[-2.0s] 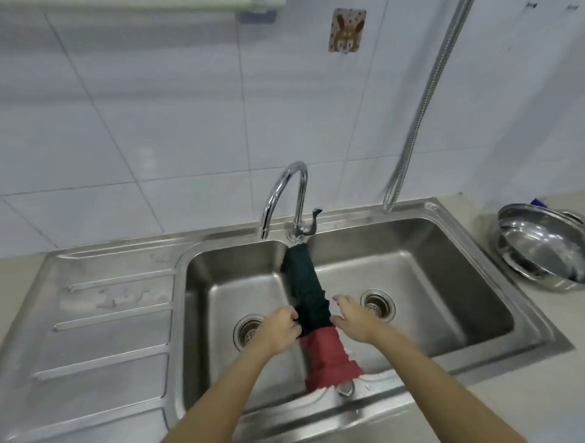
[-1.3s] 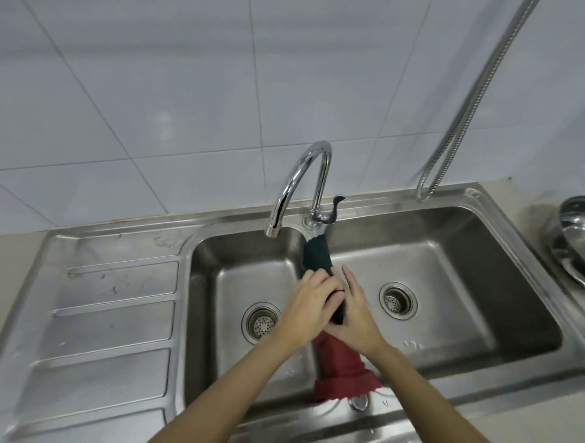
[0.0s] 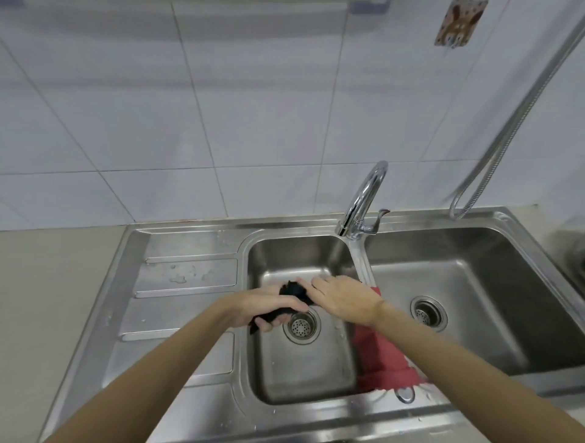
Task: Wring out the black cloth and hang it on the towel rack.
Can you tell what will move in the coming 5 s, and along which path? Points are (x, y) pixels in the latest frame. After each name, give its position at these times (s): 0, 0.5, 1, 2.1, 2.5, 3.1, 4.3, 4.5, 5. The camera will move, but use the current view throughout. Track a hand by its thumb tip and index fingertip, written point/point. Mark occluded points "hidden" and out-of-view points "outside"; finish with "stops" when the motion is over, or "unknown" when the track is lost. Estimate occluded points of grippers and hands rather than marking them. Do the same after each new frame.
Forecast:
black cloth: (289, 301) (314, 293) (312, 291) (304, 325) (316, 324) (325, 304) (323, 292) (321, 292) (318, 291)
left hand: (307, 307)/(297, 311) (294, 295)/(292, 291) (311, 312)/(301, 272) (315, 332)/(320, 323) (340, 346)/(332, 339) (331, 316)/(323, 316) (346, 318)/(311, 277) (328, 312)/(315, 290) (328, 309)/(310, 284)
right hand: (321, 289)/(301, 274) (313, 278)/(319, 302) (312, 278)/(307, 285) (317, 329)/(308, 282) (333, 323)/(336, 306) (334, 308)/(337, 291) (326, 271)/(304, 290) (324, 267)/(305, 287) (336, 287)/(322, 285)

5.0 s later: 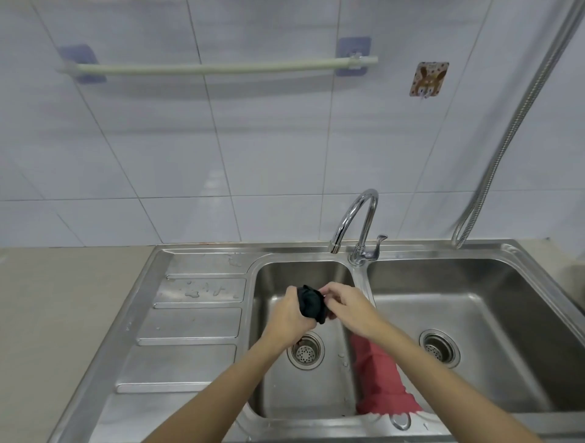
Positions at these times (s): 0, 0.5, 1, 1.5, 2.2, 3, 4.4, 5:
black cloth: (312, 303) (312, 320) (311, 319) (316, 312) (300, 302) (302, 288) (229, 191) (173, 131)
left hand: (319, 320)/(304, 297) (308, 334)/(311, 333) (307, 315)/(302, 312) (301, 303)/(301, 301) (300, 314)/(300, 306) (287, 286)/(285, 292) (170, 119)/(160, 126) (74, 66)/(86, 71)
right hand: (327, 299)/(315, 297) (333, 336)/(319, 281) (325, 318)/(319, 301) (334, 327)/(327, 316) (309, 298)/(309, 294) (313, 266)/(322, 261) (300, 150)/(308, 158) (246, 61)/(237, 62)

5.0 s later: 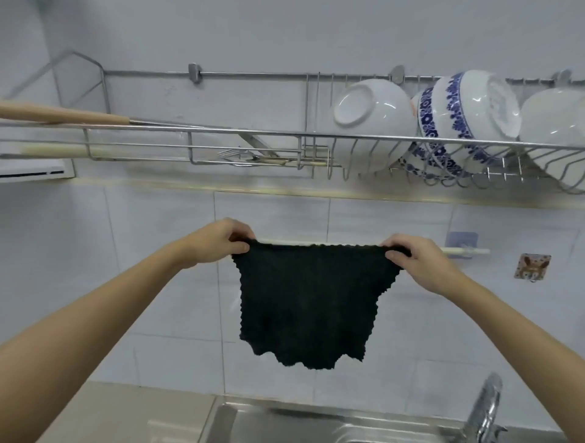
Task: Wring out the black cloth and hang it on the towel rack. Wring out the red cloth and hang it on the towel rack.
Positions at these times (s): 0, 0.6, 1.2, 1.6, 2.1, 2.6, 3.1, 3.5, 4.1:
black cloth: (309, 301) (298, 275) (298, 283) (294, 280) (301, 272) (300, 272) (294, 264) stops
left hand: (245, 247)/(253, 251) (247, 225)/(247, 225) (249, 243)/(253, 239) (249, 225)/(252, 225) (254, 230)/(257, 227) (258, 238)/(258, 235) (286, 299)/(289, 301) outside outside
right hand: (388, 253)/(380, 254) (369, 236)/(367, 228) (357, 250)/(364, 248) (355, 236)/(353, 230) (345, 238)/(346, 236) (342, 244)/(344, 243) (370, 327)/(372, 306) outside outside

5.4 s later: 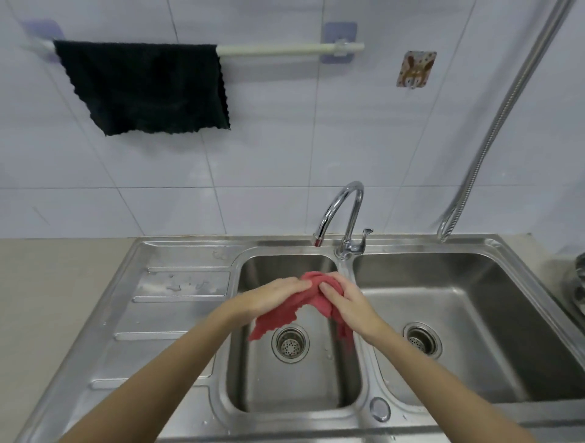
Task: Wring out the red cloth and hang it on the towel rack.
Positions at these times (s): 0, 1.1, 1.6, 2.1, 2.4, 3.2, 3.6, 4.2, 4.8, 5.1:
red cloth: (306, 297) (299, 289) (295, 279) (287, 290) (285, 301) (300, 291) (298, 288) (304, 271) (305, 280) (303, 279)
left hand: (311, 284)/(311, 297) (284, 289)/(285, 289) (306, 315)/(300, 274) (300, 301)/(296, 281) (292, 311)/(296, 310) (301, 289)/(293, 280) (291, 292)/(290, 282) (313, 311)/(287, 255) (321, 295)/(299, 274) (301, 291)/(290, 272)
right hand: (320, 285)/(315, 281) (304, 278)/(307, 300) (306, 265)/(298, 275) (295, 270)/(296, 274) (328, 296)/(300, 264) (310, 293)/(308, 288) (306, 308)/(309, 301) (298, 278)/(292, 283) (306, 255)/(297, 290) (310, 262)/(305, 276)

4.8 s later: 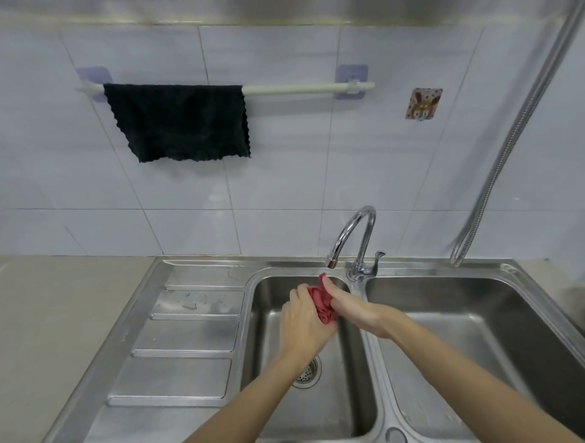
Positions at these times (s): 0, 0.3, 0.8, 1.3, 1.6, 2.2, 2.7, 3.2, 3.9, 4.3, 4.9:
red cloth: (321, 301) (318, 300) (313, 308) (314, 320) (315, 319) (317, 316) (314, 298) (309, 303) (342, 197) (301, 164) (282, 112)
left hand: (335, 316)/(313, 295) (315, 312)/(304, 292) (308, 325)/(309, 304) (305, 333)/(308, 321) (309, 310)/(307, 305) (308, 313)/(305, 311) (315, 315)/(307, 290) (308, 252)/(303, 261) (258, 177)/(267, 185) (236, 123)/(240, 131) (221, 63)/(229, 62)
right hand: (320, 276)/(312, 312) (325, 283)/(319, 297) (327, 338)/(319, 301) (334, 333)/(330, 317) (323, 313)/(324, 312) (323, 339)/(321, 328) (326, 279)/(318, 281) (330, 221)/(329, 232) (346, 117)/(347, 104) (352, 107)/(349, 106) (350, 69)/(350, 48)

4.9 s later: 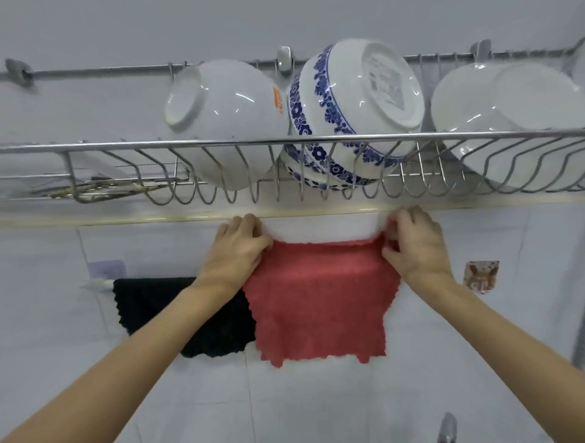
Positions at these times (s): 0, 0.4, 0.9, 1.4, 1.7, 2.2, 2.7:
red cloth: (322, 300) (322, 327) (321, 316) (323, 315) (320, 317) (322, 313) (320, 309)
left hand: (251, 249)/(260, 248) (275, 265)/(273, 273) (270, 279)/(269, 269) (266, 282)/(263, 276) (260, 271)/(261, 272) (261, 284)/(260, 273) (260, 275)/(267, 268)
right hand: (395, 249)/(393, 231) (369, 264)/(369, 264) (370, 260)/(367, 256) (370, 263)/(372, 267) (353, 271)/(365, 268) (351, 276)/(353, 262) (350, 286)/(346, 267)

